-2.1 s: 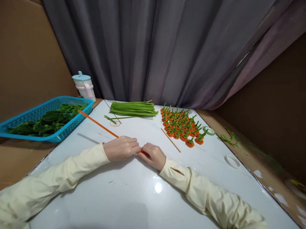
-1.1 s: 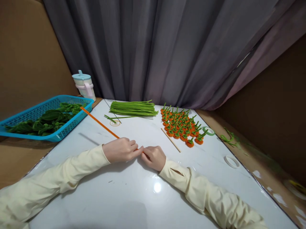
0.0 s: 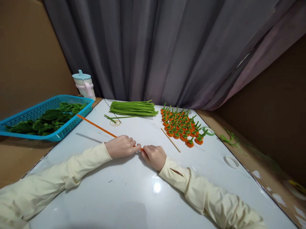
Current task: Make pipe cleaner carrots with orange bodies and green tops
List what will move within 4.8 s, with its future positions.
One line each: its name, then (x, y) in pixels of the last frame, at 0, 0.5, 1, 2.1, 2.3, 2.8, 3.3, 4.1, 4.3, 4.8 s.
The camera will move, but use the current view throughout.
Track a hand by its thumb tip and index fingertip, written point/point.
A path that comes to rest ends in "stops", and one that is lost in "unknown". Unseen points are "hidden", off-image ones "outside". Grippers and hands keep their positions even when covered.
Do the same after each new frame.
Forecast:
long orange pipe cleaner: (142, 149) (139, 151) (142, 149) (142, 150) (142, 149) (141, 151) (140, 155) (139, 157) stops
left hand: (134, 145)/(136, 147) (137, 149)/(137, 148) (137, 153)/(141, 152) (136, 151)/(148, 146) (137, 150)/(147, 146) (138, 149)/(141, 151) (136, 153)/(139, 154) (135, 154)/(137, 157) stops
right hand: (142, 150)/(145, 153) (141, 151)/(143, 150) (140, 152)/(141, 154) (138, 152)/(139, 162) (138, 152)/(140, 162) (137, 154)/(139, 164) (137, 159)/(139, 169) (135, 157)/(137, 164) (135, 158)/(137, 167) (135, 159)/(138, 163)

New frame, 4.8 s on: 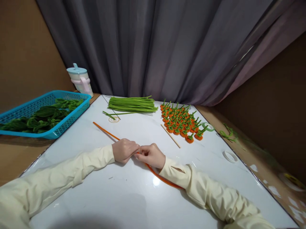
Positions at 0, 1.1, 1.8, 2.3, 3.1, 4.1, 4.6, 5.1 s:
long orange pipe cleaner: (139, 155) (141, 149) (144, 151) (158, 112) (114, 80) (122, 90) (137, 98) (116, 94)
thin wooden stick: (171, 136) (171, 136) (171, 136) (171, 136) hidden (160, 157) (156, 157) (156, 154)
left hand: (134, 151)/(137, 153) (140, 148)/(140, 148) (140, 153)/(141, 153) (132, 139)/(132, 142) (137, 143)/(133, 147) (142, 137)/(139, 144) (143, 147)/(138, 150) (144, 146)/(141, 150)
right hand: (136, 155)/(138, 160) (141, 149)/(143, 153) (146, 154)/(145, 153) (166, 115)/(164, 114) unknown

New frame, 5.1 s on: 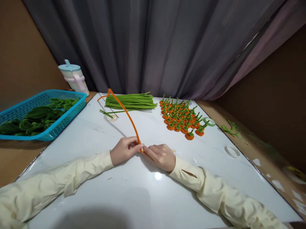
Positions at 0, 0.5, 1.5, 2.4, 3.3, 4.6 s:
long orange pipe cleaner: (110, 91) (131, 111) (129, 118) (133, 116) (136, 112) (104, 91)
left hand: (143, 145)/(140, 149) (147, 151)/(138, 154) (147, 150)/(141, 158) (145, 152)/(147, 149) (146, 150)/(148, 148) (145, 146)/(144, 148)
right hand: (146, 151)/(143, 148) (145, 159)/(139, 154) (152, 151)/(145, 148) (152, 151)/(146, 145) (150, 151)/(147, 154) (152, 156)/(144, 161)

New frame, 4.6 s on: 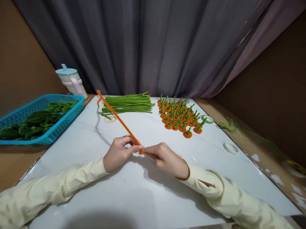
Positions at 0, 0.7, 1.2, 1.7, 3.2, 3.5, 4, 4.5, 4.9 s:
long orange pipe cleaner: (99, 93) (128, 101) (131, 109) (117, 95) (209, 153) (171, 167) (184, 183) (194, 195) (187, 188)
thin wooden stick: (158, 154) (158, 150) (158, 143) (163, 145) (153, 135) (153, 133) (151, 146) (152, 151) (148, 144)
left hand: (142, 145)/(141, 147) (145, 142)/(141, 144) (145, 141)/(143, 151) (142, 143)/(133, 154) (120, 127)/(124, 129) (124, 129)/(127, 131) (123, 138)/(127, 142) (118, 141)/(125, 139) (111, 138)/(121, 139)
right hand: (150, 155)/(142, 160) (146, 152)/(141, 147) (148, 145)/(141, 140) (144, 137)/(138, 122) (149, 137)/(138, 139) (154, 127)/(141, 131) (143, 129)/(133, 137) (132, 132)/(132, 142) (125, 141)/(128, 151)

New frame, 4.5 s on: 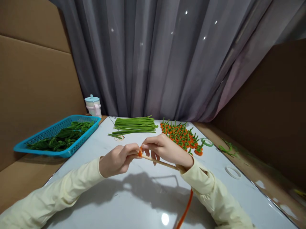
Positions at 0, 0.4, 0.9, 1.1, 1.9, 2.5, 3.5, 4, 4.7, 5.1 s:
long orange pipe cleaner: (191, 197) (185, 190) (181, 179) (193, 186) (196, 171) (170, 179) (209, 196) (193, 168) (181, 165) (178, 165)
thin wooden stick: (159, 162) (156, 156) (158, 118) (161, 123) (180, 140) (168, 120) (174, 143) (175, 133) (172, 132) (175, 134)
left hand: (134, 153)/(140, 151) (130, 151)/(139, 151) (145, 118)/(145, 120) (149, 122)/(149, 124) (160, 132)/(156, 134) (152, 121)/(150, 124) (159, 134)/(153, 139) (159, 129)/(156, 133) (153, 127)/(153, 132) (155, 131)/(157, 126)
right hand: (144, 147)/(144, 155) (139, 153)/(140, 162) (149, 124)/(148, 130) (157, 129)/(158, 137) (159, 131)/(161, 137) (151, 128)/(151, 135) (158, 135)/(164, 142) (158, 132)/(163, 136) (156, 131)/(158, 134) (157, 129)/(161, 134)

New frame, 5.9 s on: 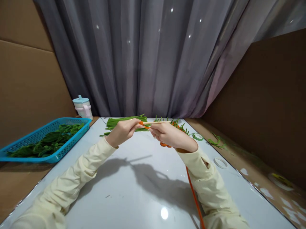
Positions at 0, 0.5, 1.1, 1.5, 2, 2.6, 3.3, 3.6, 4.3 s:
long orange pipe cleaner: (189, 178) (185, 172) (181, 169) (186, 183) (192, 177) (174, 168) (178, 175) (182, 176) (179, 165)
thin wooden stick: (154, 123) (161, 137) (163, 128) (152, 116) (161, 136) (165, 131) (147, 111) (147, 118) (162, 134)
left hand: (142, 126)/(142, 124) (143, 135)/(144, 139) (143, 127)/(144, 129) (140, 122)/(140, 124) (139, 134)/(141, 139) (142, 128)/(145, 130) (134, 117)/(137, 114) (136, 121)/(138, 121) (145, 126)/(140, 130)

